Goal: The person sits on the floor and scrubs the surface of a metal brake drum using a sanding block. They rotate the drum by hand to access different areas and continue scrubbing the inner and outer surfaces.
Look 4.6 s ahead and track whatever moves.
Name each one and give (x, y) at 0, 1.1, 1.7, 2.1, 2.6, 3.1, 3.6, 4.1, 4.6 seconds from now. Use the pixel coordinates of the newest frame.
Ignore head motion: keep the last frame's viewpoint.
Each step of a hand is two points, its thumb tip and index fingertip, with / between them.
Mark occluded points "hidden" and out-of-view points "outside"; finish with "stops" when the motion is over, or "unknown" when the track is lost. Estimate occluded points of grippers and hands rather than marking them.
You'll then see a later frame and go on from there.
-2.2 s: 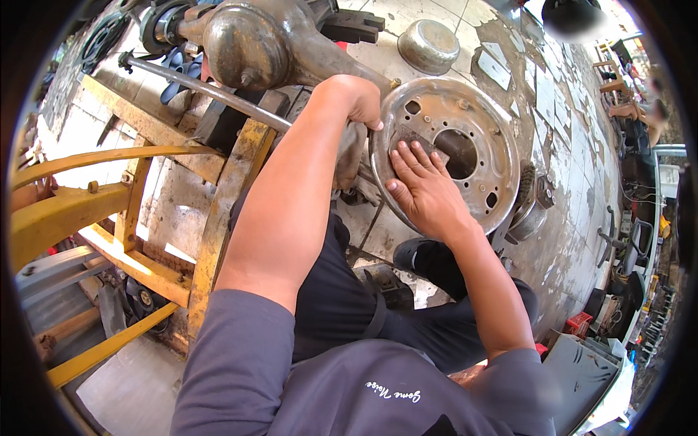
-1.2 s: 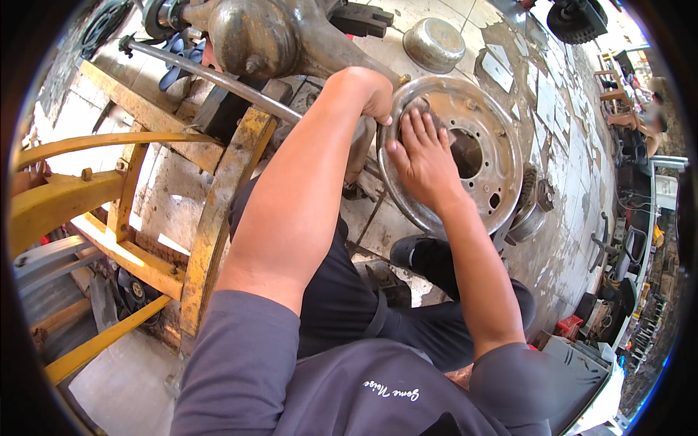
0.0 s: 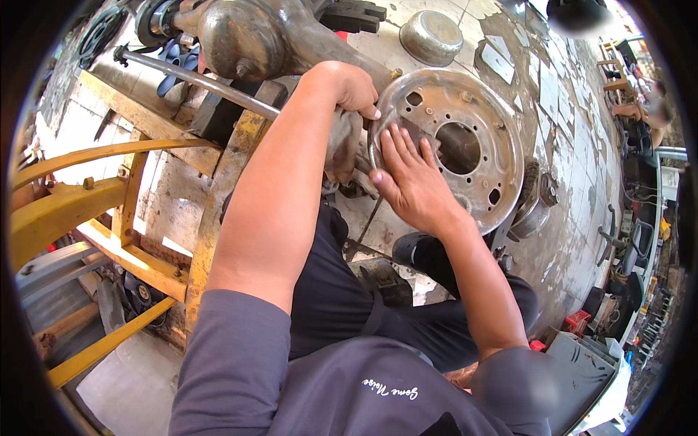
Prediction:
piece of sandpaper: (418, 141) (493, 161) (454, 168) (452, 169) (455, 170) (455, 170) (451, 166) (452, 167) (447, 164)
dirty gray-brown rag: (344, 145) (330, 135) (350, 176) (360, 156) (363, 173) (362, 165) (358, 169) (364, 177) (357, 171)
left hand: (376, 119)/(371, 112) (367, 90)/(351, 57) (388, 130)/(395, 114) (392, 117)/(394, 105) (388, 130)/(376, 124) (377, 142)/(371, 132) (387, 124)/(382, 117) (375, 150)/(373, 147) (381, 120)/(376, 113)
right hand: (373, 170)/(391, 128) (504, 165)/(503, 149) (463, 202)/(458, 188) (462, 203)/(457, 187) (462, 204)/(458, 190) (461, 202)/(458, 189) (457, 197)/(455, 183) (458, 200)/(455, 185) (450, 197)/(449, 183)

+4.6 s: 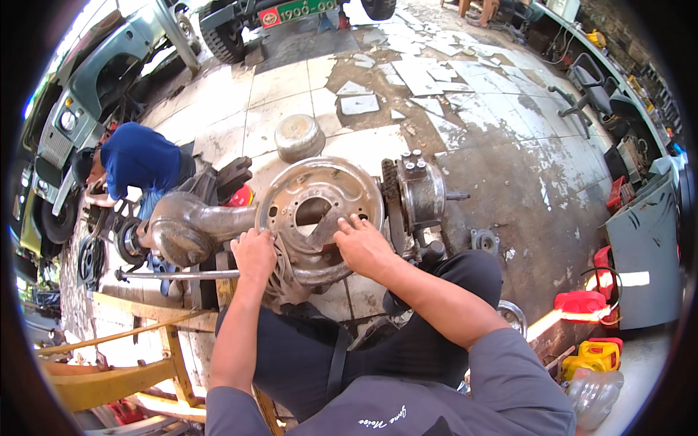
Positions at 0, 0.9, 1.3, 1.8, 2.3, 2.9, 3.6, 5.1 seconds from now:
dirty gray-brown rag: (282, 277) (285, 277) (281, 271) (292, 270) (289, 268) (286, 261) (238, 237) (262, 231)
left hand: (270, 238)/(267, 236) (276, 247)/(270, 248) (273, 237)/(266, 236) (274, 241)/(268, 244) (277, 247)/(275, 248) (273, 239)/(269, 240) (203, 219)/(204, 217) (290, 256)/(292, 251)

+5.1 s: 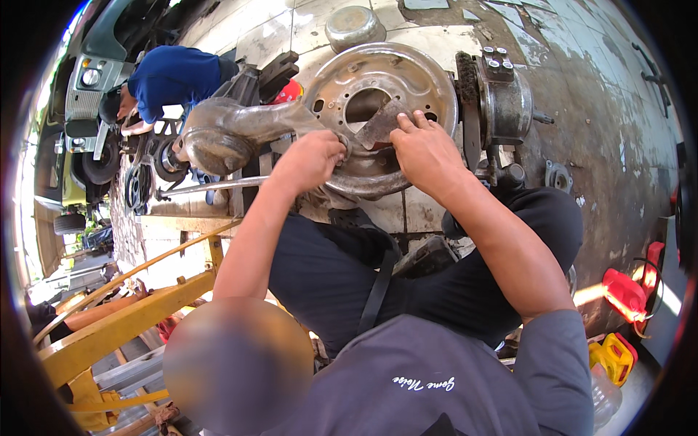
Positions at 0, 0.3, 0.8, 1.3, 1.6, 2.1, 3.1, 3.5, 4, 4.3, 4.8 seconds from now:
piece of sandpaper: hidden (384, 125) (383, 126) (384, 123) (384, 117) (383, 118) (384, 115) (372, 143) (368, 134) stops
dirty gray-brown rag: (305, 129) (316, 132) (324, 178) (324, 142) (326, 150) (331, 154) (308, 159) (303, 176) (317, 174) stops
left hand: (338, 157)/(341, 152) (349, 158)/(350, 154) (331, 141)/(329, 139) (354, 157)/(354, 152) (374, 174)/(375, 168) (383, 177)/(384, 168) (299, 147)/(296, 142) (294, 111)/(295, 107) (316, 106)/(309, 108) stops

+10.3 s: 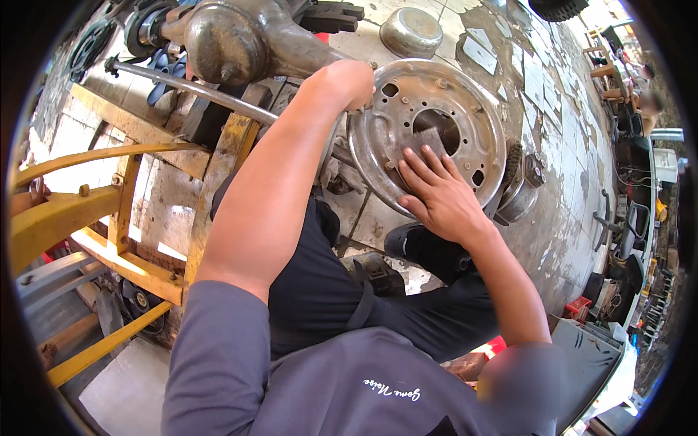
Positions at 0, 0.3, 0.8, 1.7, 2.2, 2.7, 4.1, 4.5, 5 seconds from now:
piece of sandpaper: (421, 149) (420, 147) (418, 144) (408, 137) (407, 135) (405, 137) (419, 149) (418, 145) (413, 137)
dirty gray-brown rag: (329, 147) (333, 146) (336, 159) (335, 165) (333, 158) (337, 142) hidden (333, 150) (335, 147)

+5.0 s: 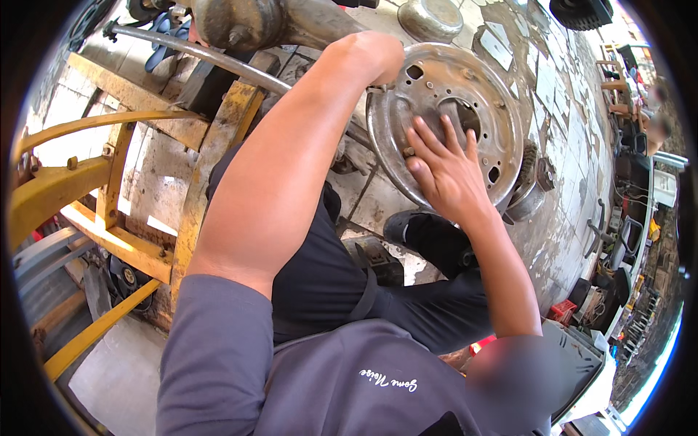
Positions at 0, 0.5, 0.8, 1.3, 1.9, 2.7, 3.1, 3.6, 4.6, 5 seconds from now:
piece of sandpaper: (434, 123) (430, 111) (426, 110) (432, 119) (426, 115) (426, 114) (427, 123) (438, 136) (437, 137) (433, 131)
right hand: (405, 162)/(414, 129) (399, 140)/(410, 116) (401, 141)/(408, 113) (405, 149)/(411, 121) (400, 138)/(406, 113) (416, 145)/(411, 125) (425, 163)/(417, 144) (429, 178)/(424, 155) (428, 184)/(424, 157) (426, 175)/(420, 149)

